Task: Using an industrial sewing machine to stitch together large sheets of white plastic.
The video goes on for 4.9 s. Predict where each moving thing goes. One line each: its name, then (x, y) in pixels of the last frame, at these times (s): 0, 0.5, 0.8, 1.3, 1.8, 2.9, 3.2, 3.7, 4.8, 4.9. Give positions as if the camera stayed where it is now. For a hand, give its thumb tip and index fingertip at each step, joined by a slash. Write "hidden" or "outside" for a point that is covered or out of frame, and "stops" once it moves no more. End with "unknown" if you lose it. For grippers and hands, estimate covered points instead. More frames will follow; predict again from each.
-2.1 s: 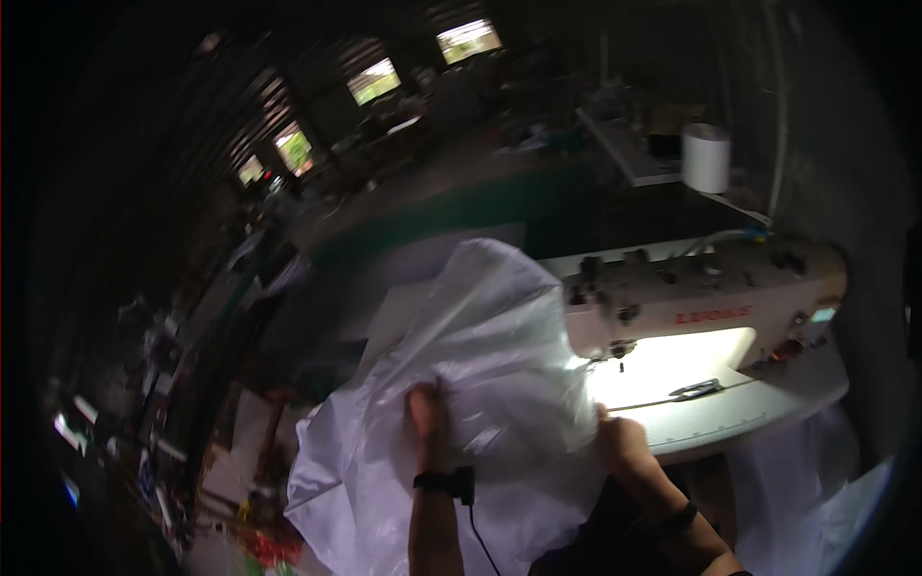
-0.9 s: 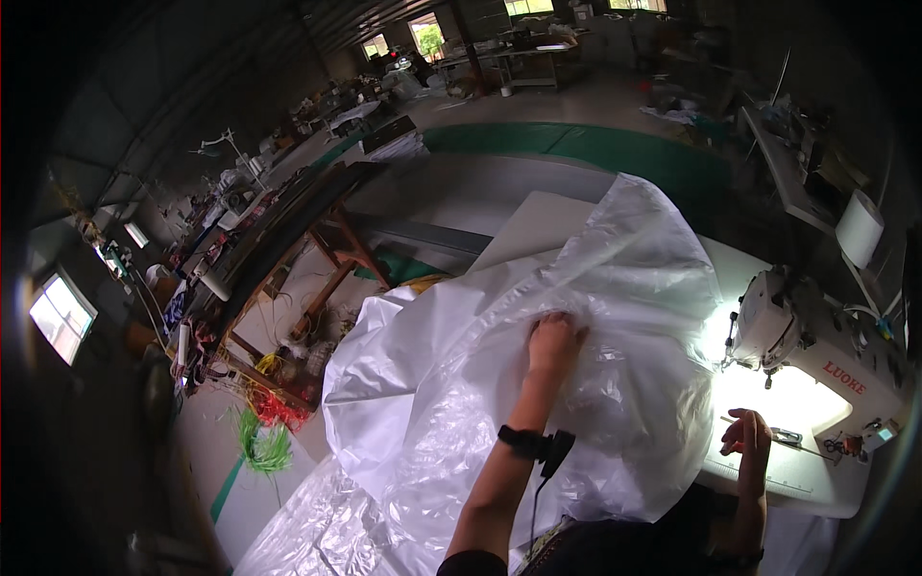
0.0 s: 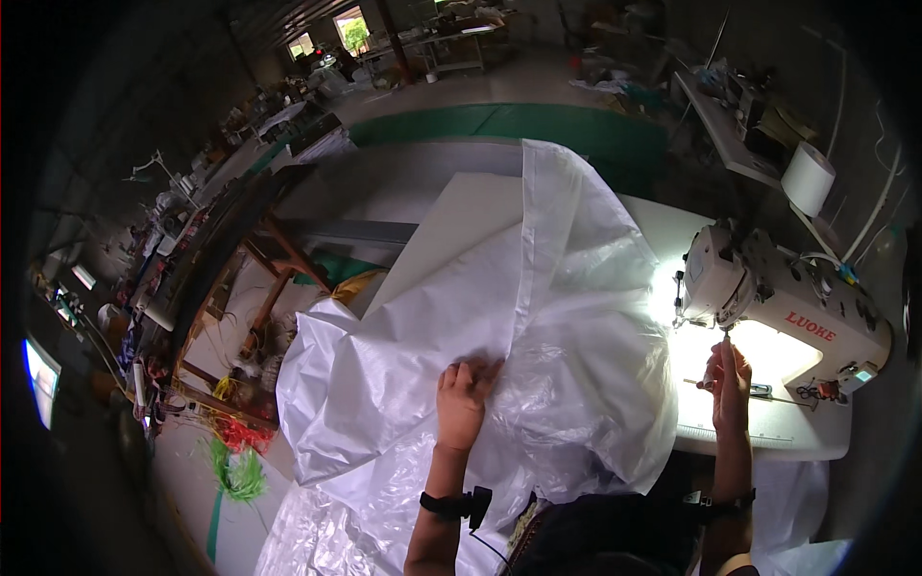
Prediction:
large white plastic sheet with translucent liner: (490, 346) (495, 343) (496, 342) (506, 348) (537, 387) (539, 373) (541, 359) (551, 387) (576, 396) (573, 396)
left hand: (481, 385)/(499, 362) (484, 386)/(500, 363) (484, 385)/(503, 358) (476, 390)/(493, 367) (428, 372)/(410, 344) (429, 299)/(418, 284) (425, 288)/(418, 274) (498, 382)/(504, 348) (642, 439)/(650, 407) (663, 425)/(666, 400)
right hand: (729, 343)/(714, 352) (732, 344)/(713, 355) (731, 343)/(711, 354) (725, 360)/(705, 364) (590, 531)/(576, 520) (625, 559)/(615, 549) (629, 534)/(630, 519) (633, 517)/(615, 521) (683, 413)/(684, 412) (682, 402)/(684, 402)

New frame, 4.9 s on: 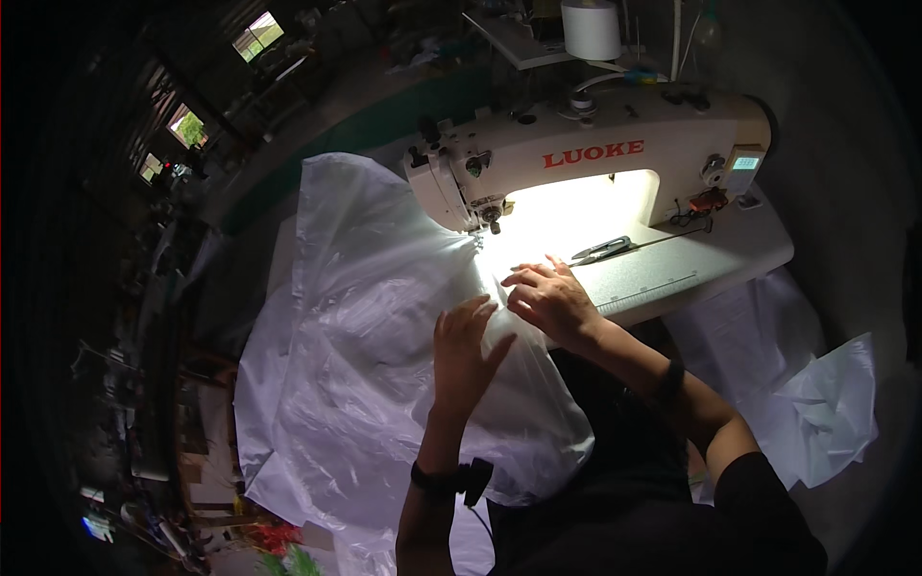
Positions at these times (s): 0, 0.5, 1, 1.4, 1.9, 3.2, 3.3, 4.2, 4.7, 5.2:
large white plastic sheet with translucent liner: (393, 353) (394, 348) (392, 346) (391, 349) (388, 353) (400, 334) (391, 341) (389, 358) (382, 363) (370, 365)
left hand: (503, 336)/(491, 312) (474, 300)/(474, 299) (489, 321)/(496, 294) (488, 320)/(493, 293) (492, 306)/(495, 283) (390, 376)/(399, 365) (434, 468)/(459, 473) (316, 513)/(316, 484) (293, 512)/(286, 487) (223, 427)/(224, 414)
right hand: (514, 305)/(519, 303) (499, 299)/(510, 288) (544, 371)/(565, 357) (540, 358)/(558, 317) (547, 355)/(534, 327) (558, 339)/(570, 300) (569, 366)/(580, 328) (556, 430)/(568, 376) (540, 400)/(550, 348) (522, 364)/(513, 334)

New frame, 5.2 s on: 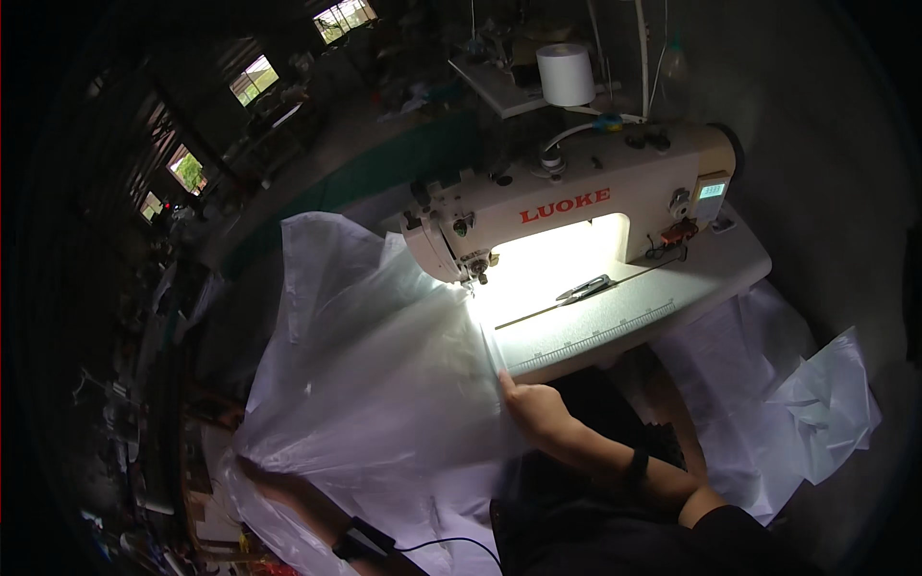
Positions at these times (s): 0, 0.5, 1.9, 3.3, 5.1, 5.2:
large white plastic sheet with translucent liner: (377, 403) (378, 379) (367, 381) (358, 369) (351, 358) (349, 356)
left hand: (237, 460)/(238, 448) (282, 440)/(293, 429) (503, 366)/(496, 349) (473, 347)/(476, 340) (477, 301)/(472, 305) (476, 304)/(470, 307)
right hand: (517, 397)/(507, 371) (515, 355)/(518, 334) (517, 370)/(517, 350) (506, 339)/(505, 339) (483, 302)/(497, 300) (485, 303)/(497, 302)

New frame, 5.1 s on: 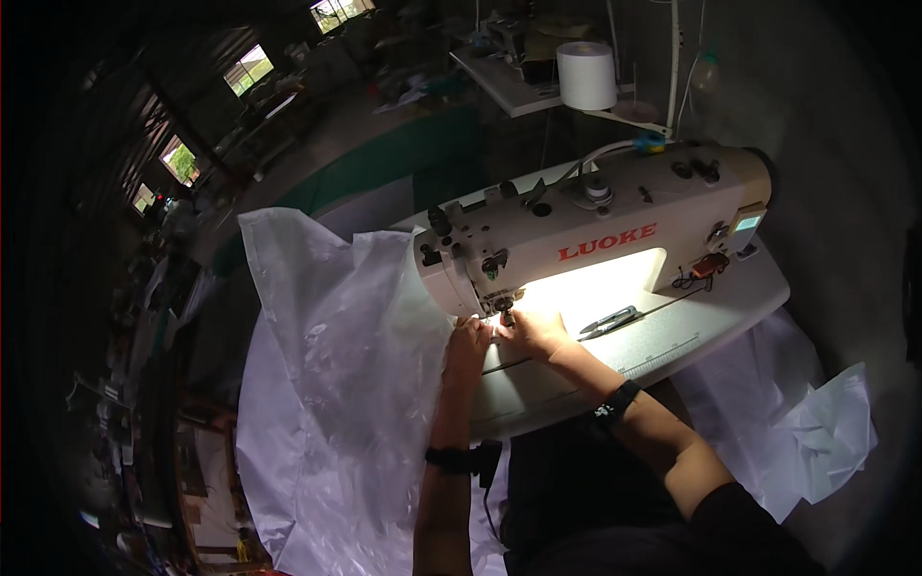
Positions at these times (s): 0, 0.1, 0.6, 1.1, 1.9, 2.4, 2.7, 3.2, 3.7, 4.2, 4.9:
large white plastic sheet with translucent liner: (353, 389) (351, 387) (354, 388) (353, 395) (349, 424) (359, 420) (354, 432) (392, 460) (402, 466) (399, 454) (400, 447)
left hand: (490, 327)/(484, 329) (488, 329)/(481, 332) (486, 325)/(474, 331) (485, 321)/(472, 324) (368, 458)/(342, 433) (353, 385)/(359, 367) (411, 377)/(394, 350) (487, 489)/(463, 462) (550, 502)/(544, 508) (443, 439)/(424, 413) (388, 424)/(366, 400)
right hand: (497, 327)/(511, 324) (498, 329)/(511, 326) (494, 327)/(517, 324) (495, 325)/(513, 313) (489, 459)/(479, 455) (449, 487)/(446, 471) (525, 538)/(519, 535) (557, 512)/(547, 503) (544, 488)/(549, 445) (537, 450)/(528, 414) (514, 499)/(507, 485)

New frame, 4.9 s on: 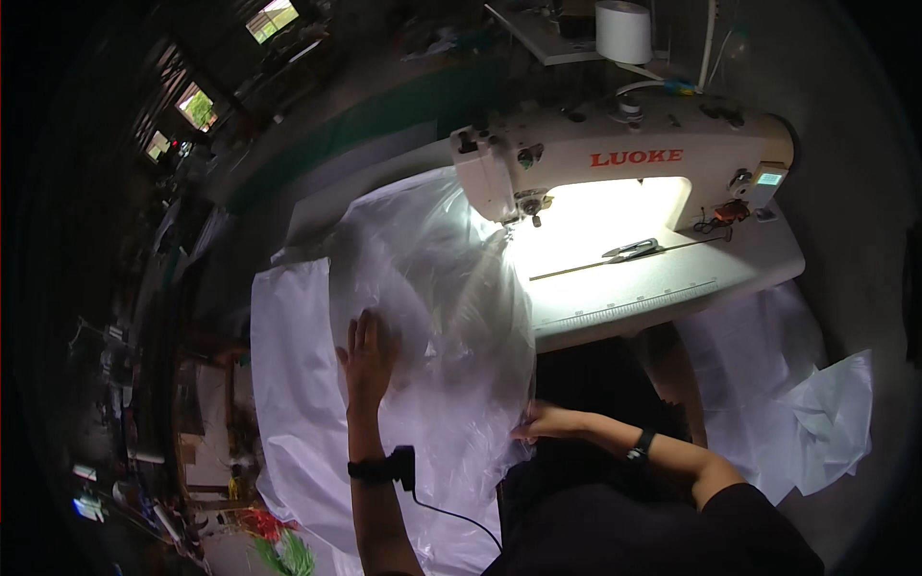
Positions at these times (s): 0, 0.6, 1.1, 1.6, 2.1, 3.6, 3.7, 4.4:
large white plastic sheet with translucent liner: (403, 367) (425, 354) (419, 361) (419, 367) (418, 363) (415, 364) (419, 362) (403, 356)
left hand: (393, 344)/(374, 318) (378, 372)/(352, 351) (438, 433)/(437, 438) (396, 463)/(399, 473) (473, 428)/(478, 431) (385, 471)/(384, 476) (385, 472)/(385, 478) (372, 454)/(370, 460)
right hand: (515, 432)/(508, 418) (599, 459)/(591, 458) (593, 450)/(583, 422) (583, 430)/(588, 387) (586, 431)/(570, 390) (576, 459)/(574, 456) (577, 455)/(574, 450) (569, 430)/(550, 390)

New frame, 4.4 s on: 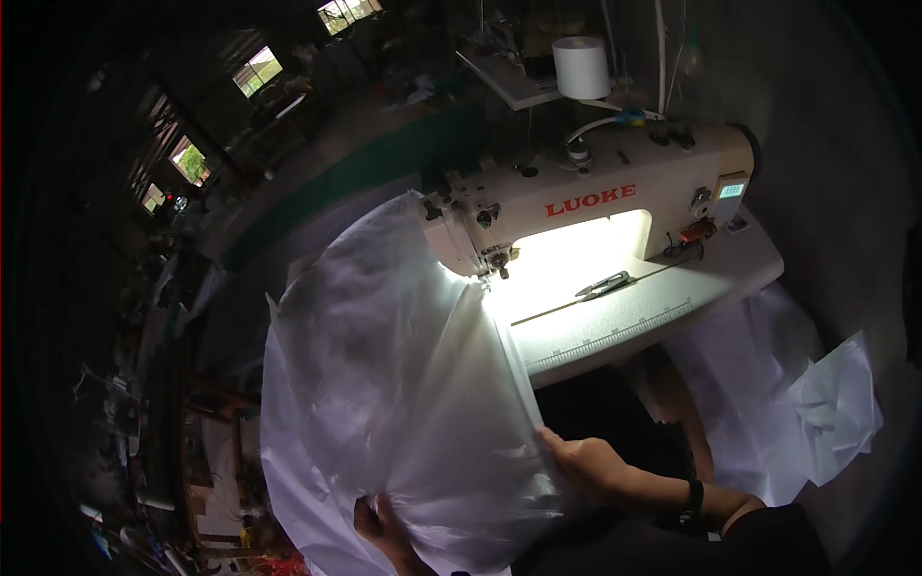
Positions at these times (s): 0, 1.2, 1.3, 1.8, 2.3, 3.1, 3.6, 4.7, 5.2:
large white plastic sheet with translucent liner: (403, 403) (406, 391) (404, 388) (404, 387) (393, 395) (385, 363) (380, 387) (364, 394) (294, 478)
metal thread snips: (604, 285) (604, 285) (604, 285) (604, 285) (604, 285) (604, 285) (607, 276) (578, 292) (578, 292)
left hand: (380, 496)/(378, 501) (320, 453)/(325, 458) (316, 449)/(322, 454) (308, 455)/(305, 451) (376, 460)/(353, 437) (359, 402)/(339, 386) (345, 421)/(328, 412) (395, 471)/(383, 461) (514, 477)/(507, 459)
right hand: (567, 463)/(546, 426) (547, 427)/(545, 426) (540, 434)/(541, 427) (550, 429)/(550, 399) (547, 415)/(534, 383) (481, 357)/(472, 328) (616, 274)/(618, 273) (417, 444)/(379, 430) (233, 305)/(224, 316)

